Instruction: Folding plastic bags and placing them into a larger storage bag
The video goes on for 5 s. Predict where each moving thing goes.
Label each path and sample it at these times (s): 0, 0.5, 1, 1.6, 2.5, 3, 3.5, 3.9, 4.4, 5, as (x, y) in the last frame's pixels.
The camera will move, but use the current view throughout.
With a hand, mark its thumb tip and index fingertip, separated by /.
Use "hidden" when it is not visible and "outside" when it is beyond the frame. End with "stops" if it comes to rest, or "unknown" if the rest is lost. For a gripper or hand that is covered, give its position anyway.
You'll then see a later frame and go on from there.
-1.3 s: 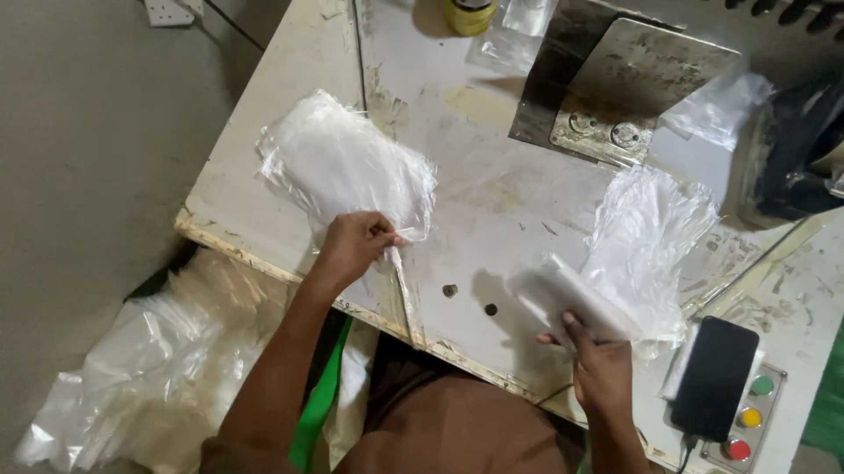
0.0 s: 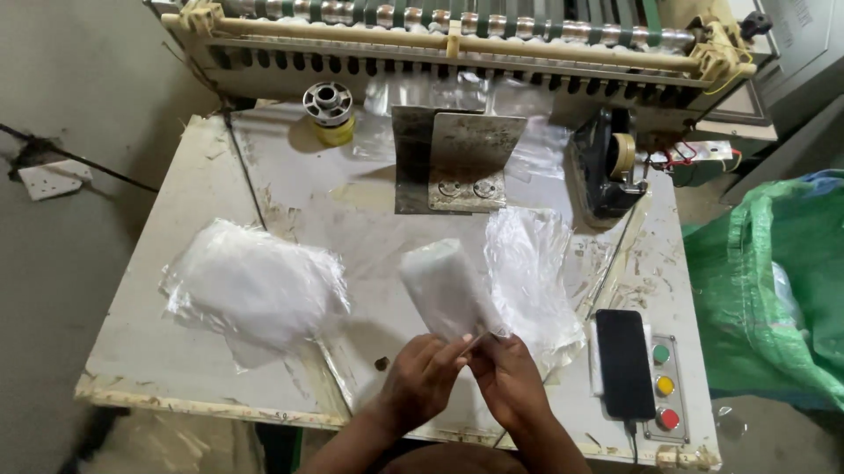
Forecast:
folded bundle of clear plastic bags: (451, 290) (439, 358) (436, 370) (434, 373) (450, 409) (452, 415) (438, 312) (443, 334) (463, 342) (483, 389)
left hand: (461, 365)/(476, 351) (445, 374)/(430, 325) (441, 368)/(427, 322) (440, 369)/(421, 330) (448, 383)/(438, 365) (445, 382)/(437, 389) (422, 335)/(435, 317) (440, 363)/(453, 352) (463, 371)/(476, 360) (476, 365)/(465, 323)
right hand: (471, 336)/(462, 350) (457, 334)/(456, 357) (427, 397)/(426, 339) (458, 362)/(448, 335) (476, 377)/(451, 366) (476, 377)/(460, 384) (626, 186)/(647, 157) (623, 163)/(614, 179) (574, 253)/(569, 242) (522, 326)/(561, 296)

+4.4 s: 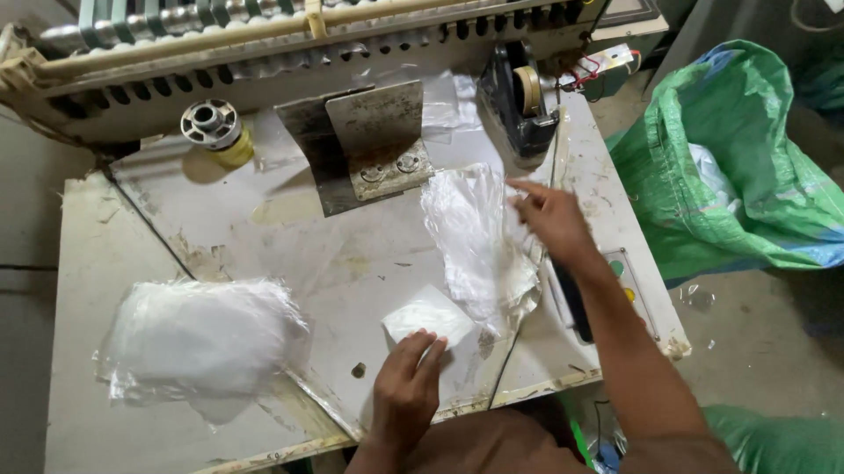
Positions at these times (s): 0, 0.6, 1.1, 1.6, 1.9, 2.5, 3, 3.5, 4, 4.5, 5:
folded bundle of clear plastic bags: (430, 323) (462, 361) stops
stack of long clear plastic bags: (477, 244) (477, 244) (475, 243) (469, 328) (447, 465) (436, 445) (421, 335) (431, 357) (414, 301) (416, 334) (389, 330)
left hand: (432, 354)/(442, 340) (443, 345)/(423, 307) (435, 257)/(431, 249) (424, 354)/(419, 338) (411, 465)/(424, 461) outside/(405, 422) (381, 361)/(367, 337) (318, 356)/(297, 332) (270, 356)/(282, 352) (369, 356)/(360, 314) (417, 343)/(422, 338)
right hand: (512, 204)/(506, 194) (480, 291)/(510, 250) (486, 232)/(493, 226) (473, 339)/(460, 324) (469, 448)/(453, 457) (446, 412)/(420, 428) (432, 354)/(431, 344) (417, 366)/(411, 355) (402, 327)/(401, 299) (426, 336)/(415, 323) (416, 333)/(401, 338)

